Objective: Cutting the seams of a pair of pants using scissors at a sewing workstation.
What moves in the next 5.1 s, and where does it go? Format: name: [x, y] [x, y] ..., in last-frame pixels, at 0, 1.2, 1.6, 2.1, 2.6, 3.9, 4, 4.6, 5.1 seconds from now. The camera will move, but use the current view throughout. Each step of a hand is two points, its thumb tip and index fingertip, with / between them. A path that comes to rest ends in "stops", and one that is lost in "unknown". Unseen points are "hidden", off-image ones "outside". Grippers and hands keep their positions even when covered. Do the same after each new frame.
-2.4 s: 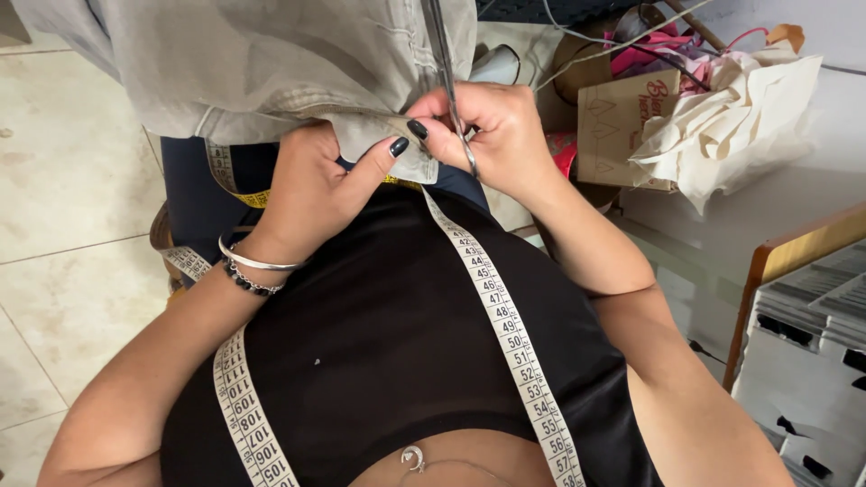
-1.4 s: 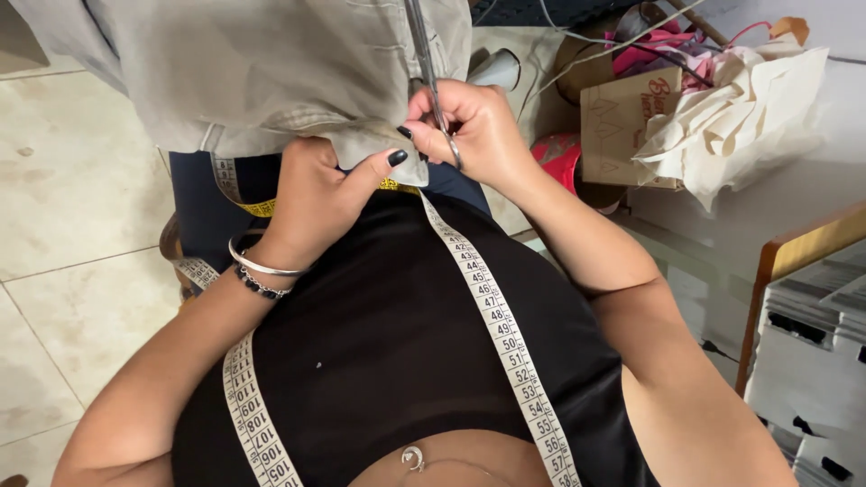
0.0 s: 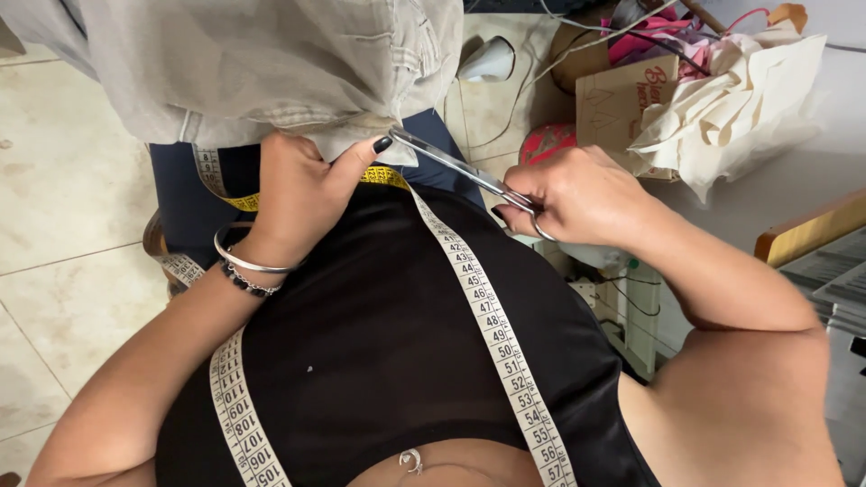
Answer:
beige pants: [277, 68] [283, 65] [269, 42] outside outside [226, 63] [221, 61] outside [206, 2]
metal scissors: [476, 176] [468, 170] [464, 166] [467, 176] [428, 192] [413, 158] [414, 155] [365, 95] [347, 50]
left hand: [366, 149]/[349, 167] [361, 148]/[346, 167] [378, 136]/[360, 145] [374, 125]/[368, 126] [289, 90]/[299, 72] [346, 147]/[316, 184] [344, 148]/[335, 167] [124, 149]/[137, 119] unknown
right hand: [507, 217]/[535, 209] [503, 210]/[525, 191] [489, 214]/[499, 184] [500, 240]/[459, 202] [517, 265]/[413, 218] [374, 140]/[365, 132] [373, 133]/[373, 131] [338, 101]/[336, 80] [339, 86]/[324, 74]

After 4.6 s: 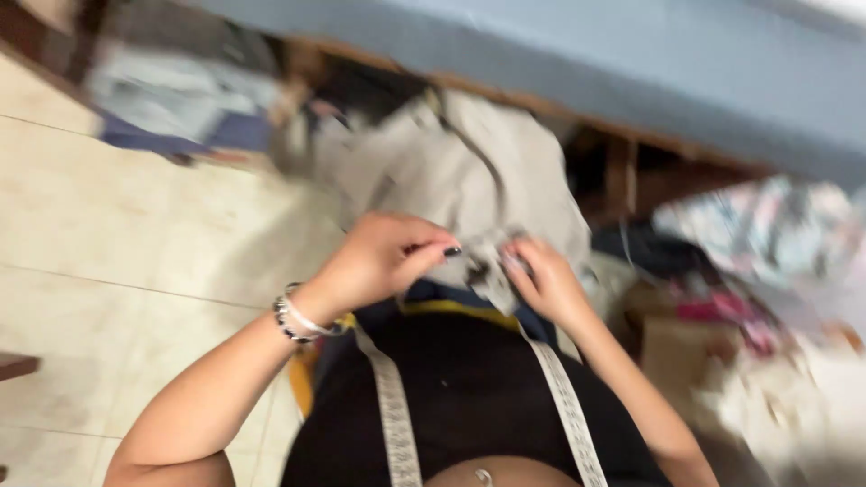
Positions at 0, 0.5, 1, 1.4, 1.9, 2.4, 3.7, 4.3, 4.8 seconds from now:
beige pants: [457, 189] [443, 195] [425, 195] [428, 185] [431, 187] [434, 185] [434, 178] [472, 161] [481, 226]
metal scissors: [520, 266] [509, 241] [484, 229] [481, 221] [488, 223] [494, 222] [492, 225] [556, 215] [572, 280]
left hand: [445, 250]/[454, 241] outside outside outside outside outside [296, 153]/[294, 159] [503, 245]/[488, 251] [516, 287]/[481, 304]
right hand: [504, 264]/[505, 254] [496, 257]/[489, 248] [473, 243]/[473, 243] [467, 236]/[463, 235] [474, 242]/[468, 234] [478, 239]/[473, 235] [478, 247]/[471, 231] [515, 211]/[519, 206] [542, 274]/[538, 277]

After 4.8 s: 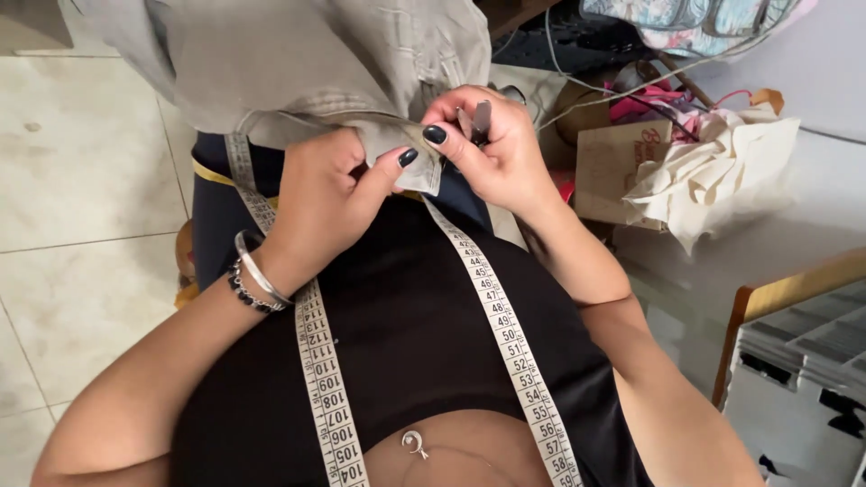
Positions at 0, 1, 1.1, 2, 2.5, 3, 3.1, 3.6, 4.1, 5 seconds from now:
beige pants: [318, 65] [321, 76] [320, 77] [312, 81] [319, 77] [323, 75] [325, 74] [319, 74] [327, 79] [333, 80]
metal scissors: [476, 123] [463, 115] [468, 110] [495, 182] [524, 213] [507, 194] [506, 193] [464, 101] [465, 112] [478, 101]
left hand: [403, 153]/[362, 189] [418, 129]/[359, 173] [414, 120]/[357, 167] [411, 125]/[359, 172] [413, 132]/[375, 178] [412, 132]/[375, 179] [409, 135]/[389, 180] [407, 143]/[360, 182] [405, 153]/[360, 184] [416, 150]/[352, 187]
right hand: [430, 126]/[430, 129] [430, 116]/[426, 112] [439, 112]/[437, 108] [453, 146]/[457, 186] [444, 142]/[455, 180] [444, 139]/[458, 179] [447, 141]/[460, 183] [429, 143]/[425, 103] [429, 120]/[426, 124] [431, 114]/[425, 111]

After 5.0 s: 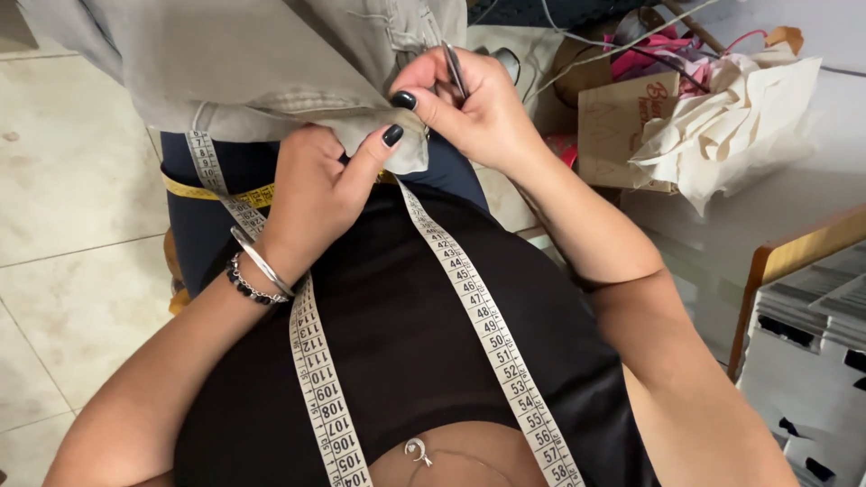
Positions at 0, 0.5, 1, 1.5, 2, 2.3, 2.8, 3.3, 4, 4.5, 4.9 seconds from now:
metal scissors: [456, 74] [513, 105] [500, 131] [496, 135] [491, 180] [492, 176] [494, 174] [495, 167] [423, 99] [437, 88] [438, 76]
left hand: [393, 135]/[326, 182] [380, 99]/[324, 159] [377, 103]/[315, 155] [376, 105]/[321, 155] [383, 122]/[327, 165] [381, 125]/[335, 165] [389, 120]/[336, 169] [384, 122]/[334, 172] [377, 125]/[321, 173] [389, 129]/[327, 172] [386, 125]/[324, 167]
right hand: [405, 94]/[399, 91] [441, 124]/[435, 107] [496, 151]/[482, 147] [531, 187]/[497, 158] [523, 253]/[526, 219] [526, 244]/[532, 217] [509, 242]/[531, 214] [509, 232]/[544, 205] [402, 113]/[399, 109] [408, 108]/[451, 131] [408, 107]/[408, 116]

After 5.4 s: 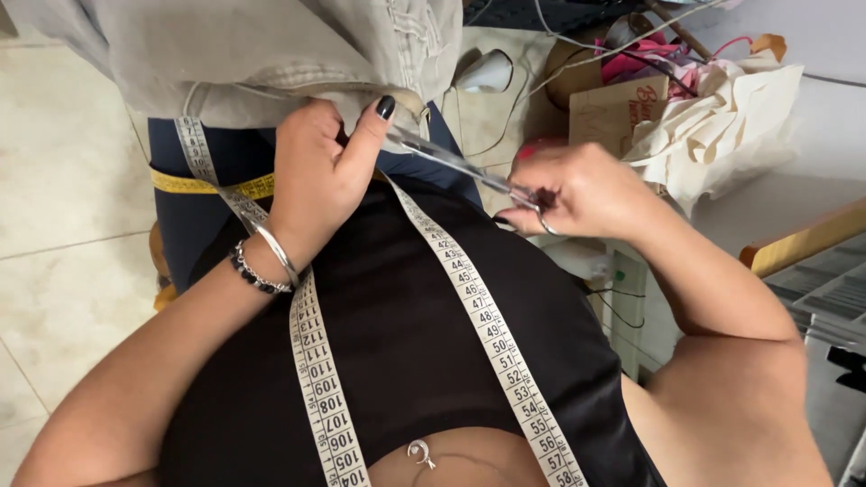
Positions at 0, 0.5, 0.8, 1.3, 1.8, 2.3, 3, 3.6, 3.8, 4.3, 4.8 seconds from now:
metal scissors: [480, 176] [483, 174] [479, 171] [484, 175] [512, 169] [419, 85] [428, 67] [523, 94] [503, 175] [484, 179] [486, 174]
left hand: [385, 106]/[323, 154] [373, 111]/[352, 154] [373, 111]/[351, 152] [371, 116]/[349, 153] [371, 120]/[346, 160] [376, 114]/[316, 163] [381, 127]/[329, 165] [372, 109]/[342, 169] [384, 107]/[320, 162] stops
right hand: [507, 214]/[523, 207] [495, 212]/[523, 206] [498, 210]/[523, 206] [498, 217]/[519, 217] [500, 219]/[507, 195] [400, 99]/[400, 94] [403, 99]/[400, 103] [538, 182]/[504, 148] [513, 220]/[534, 214] [497, 211]/[525, 207] [504, 222]/[521, 218]

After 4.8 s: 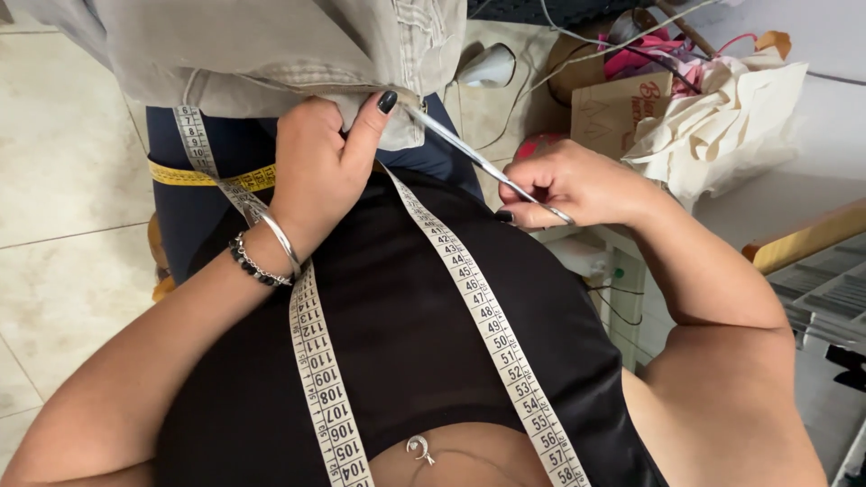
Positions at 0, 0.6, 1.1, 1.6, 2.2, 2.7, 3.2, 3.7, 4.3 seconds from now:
metal scissors: [490, 168] [485, 167] [488, 170] [479, 164] [469, 167] [503, 141] [419, 75] [436, 63] [498, 121]
left hand: [387, 101]/[326, 157] [385, 120]/[340, 158] [385, 119]/[344, 161] [382, 121]/[344, 164] [382, 126]/[339, 176] [375, 87]/[326, 136] [377, 107]/[312, 154] [382, 117]/[327, 161] [378, 97]/[319, 150]
right hand: [507, 216]/[524, 213] [500, 209]/[527, 207] [496, 215]/[524, 215] [493, 214]/[516, 188] [490, 212]/[506, 200] [489, 169]/[497, 159] [400, 97]/[398, 86] [406, 92]/[403, 99] [484, 155]/[498, 138]

